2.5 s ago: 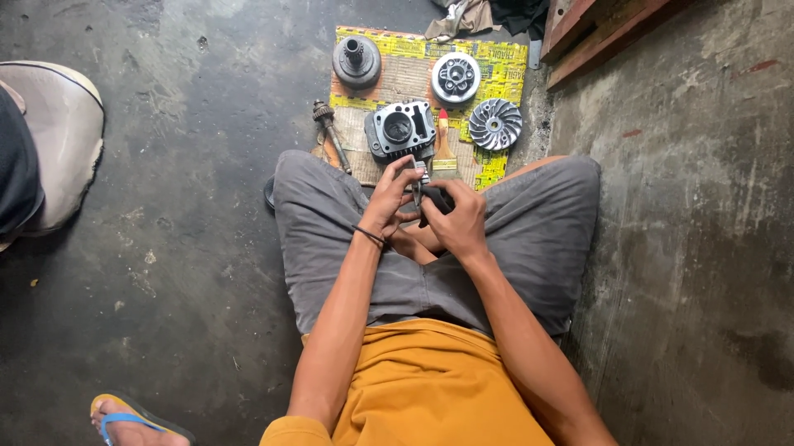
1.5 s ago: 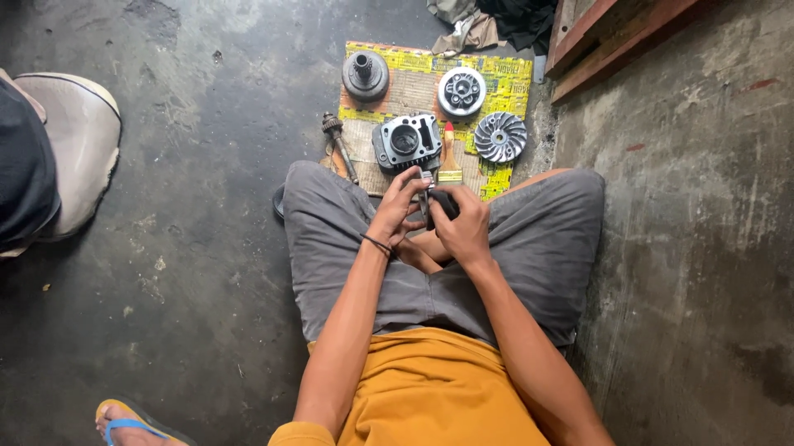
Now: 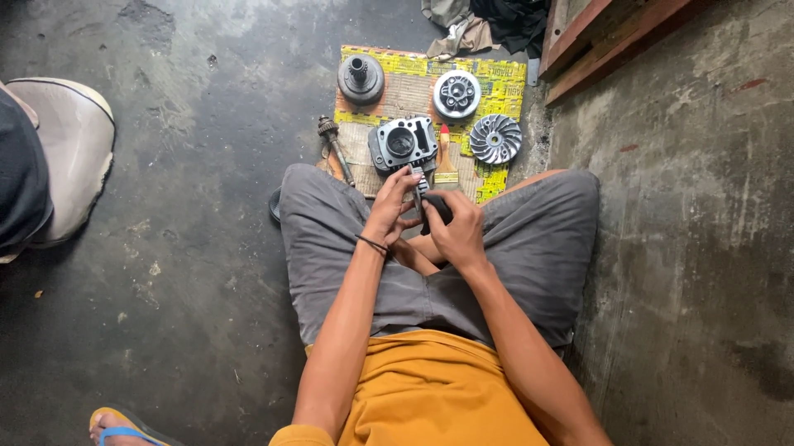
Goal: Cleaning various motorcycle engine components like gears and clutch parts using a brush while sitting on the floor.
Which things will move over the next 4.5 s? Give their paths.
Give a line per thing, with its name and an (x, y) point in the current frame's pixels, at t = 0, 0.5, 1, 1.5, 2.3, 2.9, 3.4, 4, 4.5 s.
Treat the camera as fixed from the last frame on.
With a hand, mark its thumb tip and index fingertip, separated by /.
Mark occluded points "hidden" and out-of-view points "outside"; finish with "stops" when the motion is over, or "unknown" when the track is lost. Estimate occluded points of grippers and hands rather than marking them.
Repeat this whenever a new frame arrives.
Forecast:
right hand: (426, 202)/(424, 193) (431, 192)/(434, 181) (424, 202)/(426, 187) (425, 204)/(425, 193) (426, 204)/(426, 193) (429, 195)/(431, 183) (428, 199)/(427, 188) (422, 199)/(423, 187) (431, 195)/(430, 186)

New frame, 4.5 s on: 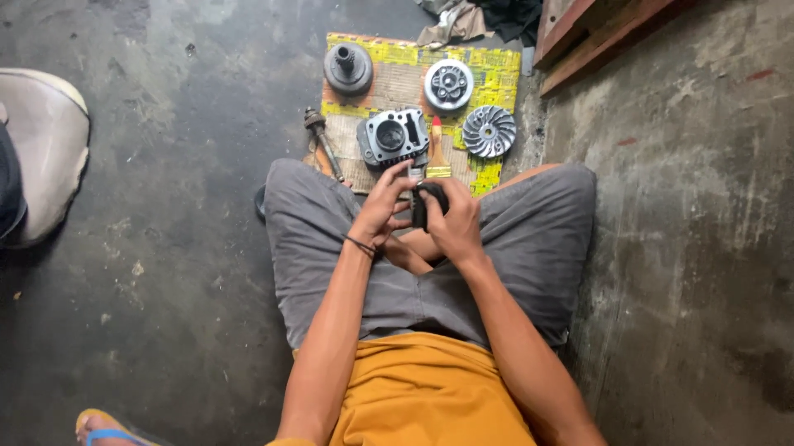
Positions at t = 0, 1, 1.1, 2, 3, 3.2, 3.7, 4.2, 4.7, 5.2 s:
left hand: (415, 178)/(409, 160) (408, 167)/(400, 160) (407, 167)/(403, 160) (415, 175)/(406, 161) (419, 176)/(419, 158) (420, 179)/(426, 159) (413, 186)/(427, 169) stops

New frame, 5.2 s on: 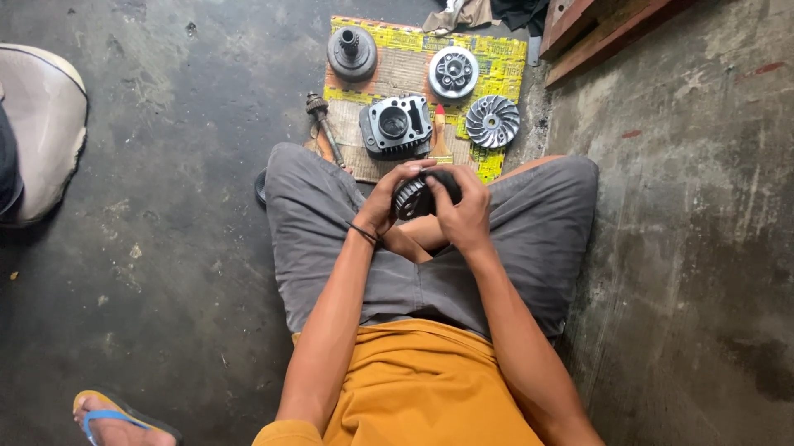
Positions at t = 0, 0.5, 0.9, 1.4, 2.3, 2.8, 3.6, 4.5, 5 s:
black scrubbing pad: (445, 186) (448, 186) (442, 186) (440, 187) (439, 192) (430, 195) (452, 179) stops
left hand: (417, 169)/(432, 160) (410, 164)/(429, 170) (410, 158)/(423, 176) (409, 159)/(424, 177) (405, 155)/(421, 172) (399, 155)/(419, 170) (402, 154)/(423, 169) (406, 153)/(439, 155) (408, 158)/(434, 155)
right hand: (428, 179)/(428, 172) (439, 172)/(439, 165) (430, 178)/(432, 171) (426, 178)/(428, 171) (423, 184)/(425, 175) (413, 190)/(417, 179) (438, 171)/(445, 164) (440, 167)/(448, 163) (433, 171)/(441, 167)

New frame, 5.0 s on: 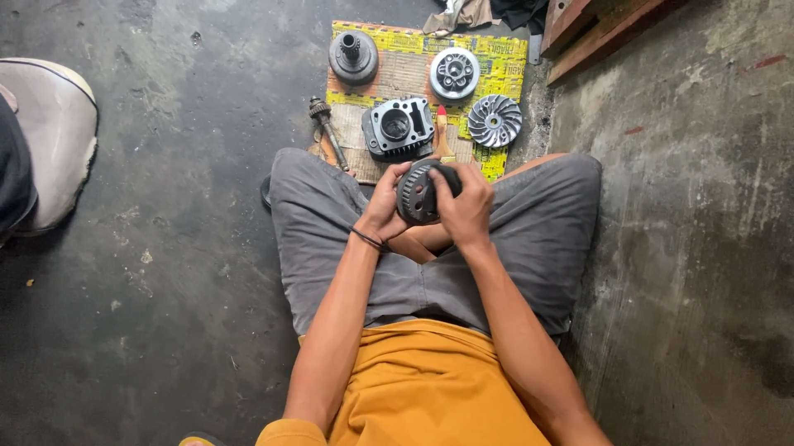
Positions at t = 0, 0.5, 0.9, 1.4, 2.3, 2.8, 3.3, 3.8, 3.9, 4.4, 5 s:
toothed metal clutch hub: (422, 192) (421, 192) (418, 191) (417, 191) (416, 192) (410, 189) (417, 193) (413, 189) (407, 185) (406, 178) (414, 183)
black scrubbing pad: (448, 180) (453, 180) (450, 181) (456, 180) (459, 180) (458, 183) (458, 180) (455, 183) (450, 192) (449, 196) (461, 181)
left hand: (407, 160)/(433, 156) (406, 165)/(433, 154) (400, 162)/(429, 153) (394, 159)/(427, 159) (392, 157)/(430, 160) (385, 155)/(425, 150) (392, 160)/(431, 155) (386, 159)/(425, 150) (376, 158)/(414, 146) (373, 149)/(409, 141) (368, 143)/(422, 143)
right hand: (432, 172)/(440, 168) (441, 173)/(449, 171) (435, 173)/(441, 171) (444, 171)/(451, 168) (445, 171)/(453, 168) (442, 176)/(449, 172) (442, 174)/(447, 168) (442, 175)/(446, 171) (439, 183)/(442, 180) (437, 187)/(442, 185) (446, 173)/(455, 170)

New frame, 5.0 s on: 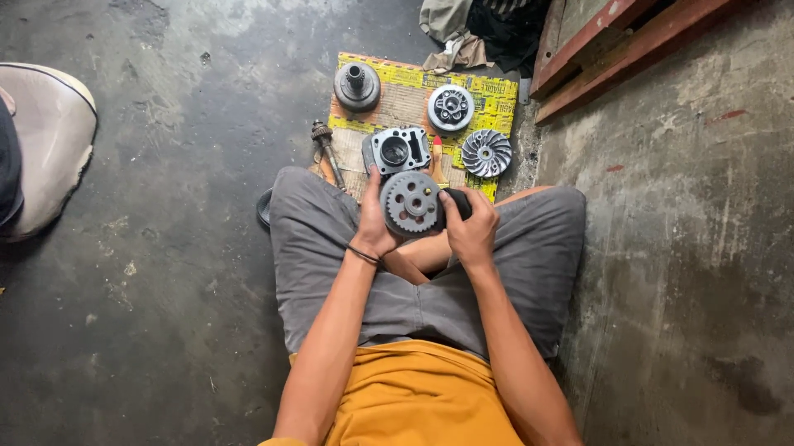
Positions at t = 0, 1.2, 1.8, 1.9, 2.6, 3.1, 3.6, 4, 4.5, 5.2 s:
black scrubbing pad: (457, 203) (454, 205) (442, 212) (449, 205) (445, 216) (442, 221) (444, 217) (437, 221) (425, 225) (432, 222)
left hand: (369, 163)/(420, 166) (382, 173)/(420, 170) (379, 172)/(413, 166) (383, 174)/(414, 172) (381, 167)/(410, 164) (378, 171)/(408, 163) (377, 171)/(407, 161) (378, 169)/(408, 160) (377, 171)/(406, 162) (377, 173)/(394, 177)
right hand: (442, 195)/(451, 192) (440, 195)/(448, 192) (429, 205)/(437, 200) (436, 197)/(443, 194) (430, 214)/(440, 206) (431, 215)/(433, 205) (435, 214)/(432, 202) (427, 220)/(423, 211) (413, 227)/(409, 216) (423, 219)/(417, 207)

